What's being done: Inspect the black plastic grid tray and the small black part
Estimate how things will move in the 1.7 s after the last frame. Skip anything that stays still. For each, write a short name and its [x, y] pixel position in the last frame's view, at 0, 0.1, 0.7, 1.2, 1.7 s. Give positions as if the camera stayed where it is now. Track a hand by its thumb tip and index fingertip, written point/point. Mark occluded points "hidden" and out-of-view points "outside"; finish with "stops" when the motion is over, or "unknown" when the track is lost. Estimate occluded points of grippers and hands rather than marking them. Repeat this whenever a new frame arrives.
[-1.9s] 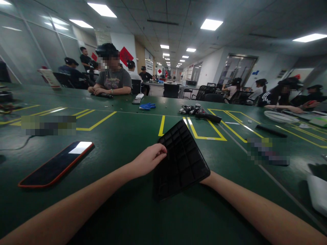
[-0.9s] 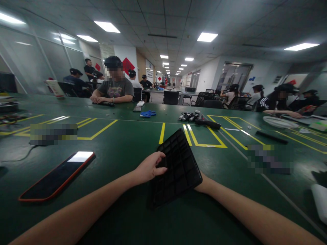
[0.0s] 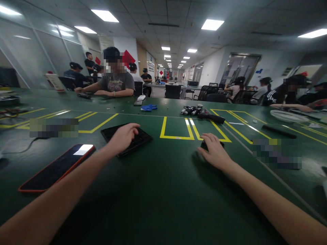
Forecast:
left hand: [133, 131]/[139, 128] [148, 147]/[159, 141] [178, 201]/[184, 199] [155, 164]/[161, 162] [126, 130]/[123, 133]
right hand: [199, 147]/[200, 138] [188, 158]/[186, 145] [208, 144]/[210, 138] stops

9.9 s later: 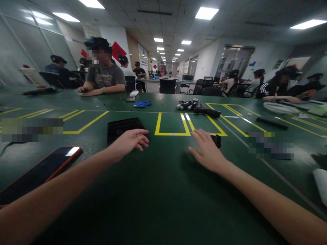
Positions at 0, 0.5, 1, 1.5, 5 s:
black plastic grid tray: [125, 131] [125, 131] [125, 131] [126, 136] [181, 166]
small black part: [215, 141] [215, 141] [205, 140] [205, 141] hidden
left hand: [144, 138]/[149, 133] [164, 179]/[173, 174] [153, 168]/[150, 170] [124, 126]/[121, 130] [161, 162]/[162, 162]
right hand: [191, 148]/[192, 134] [192, 150]/[188, 139] [204, 142]/[202, 135] [205, 142]/[203, 135] unknown

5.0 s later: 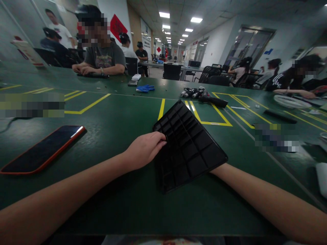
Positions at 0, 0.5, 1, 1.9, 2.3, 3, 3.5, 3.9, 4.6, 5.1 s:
black plastic grid tray: [186, 148] [186, 147] [165, 128] [121, 109] [121, 109] [121, 109] [124, 109] [123, 109] [169, 124] [175, 129]
small black part: hidden hidden [194, 133] [226, 122] [226, 122] [220, 123] [219, 123] [219, 123] hidden hidden
left hand: [165, 143]/[165, 143] [168, 150]/[164, 138] [155, 130]/[151, 124] [148, 129]/[158, 127] [168, 152]/[173, 149] [146, 124]/[146, 126] [122, 111]/[116, 111] [120, 113]/[115, 112] [162, 124]/[159, 122] [165, 134]/[162, 126]

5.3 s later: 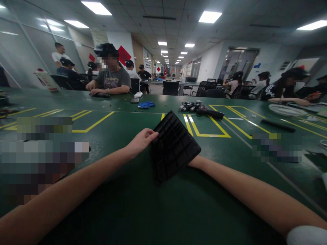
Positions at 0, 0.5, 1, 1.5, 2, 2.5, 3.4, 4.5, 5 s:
black plastic grid tray: [174, 147] [174, 147] [174, 147] [174, 146] [174, 147] [174, 147] [122, 127] [126, 129] [130, 130]
small black part: hidden hidden hidden hidden hidden hidden [213, 132] [205, 132] [206, 131]
left hand: [156, 138]/[155, 137] [157, 142]/[158, 143] [157, 149]/[160, 149] [161, 144]/[158, 148] [153, 138]/[155, 137] [165, 150]/[162, 142] [143, 128]/[148, 124] [157, 143]/[155, 144] [126, 126]/[119, 129]
right hand: [171, 153]/[165, 141] [172, 153]/[165, 141] [172, 154]/[166, 141] [173, 152]/[166, 140] [172, 153]/[165, 140] [172, 152]/[165, 143] [188, 135]/[190, 127] [204, 132]/[205, 129] [204, 132]/[206, 127]

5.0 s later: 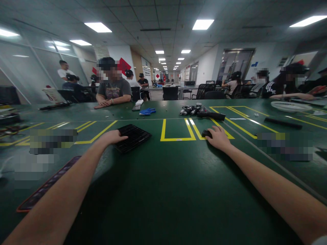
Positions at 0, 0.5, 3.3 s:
black plastic grid tray: [132, 137] [161, 137] [178, 150]
small black part: [207, 134] [187, 140] hidden
left hand: [128, 135]/[122, 138] [154, 140]/[150, 137] [167, 148]/[166, 150]
right hand: [206, 136]/[208, 130] [184, 144]/[182, 137] unknown

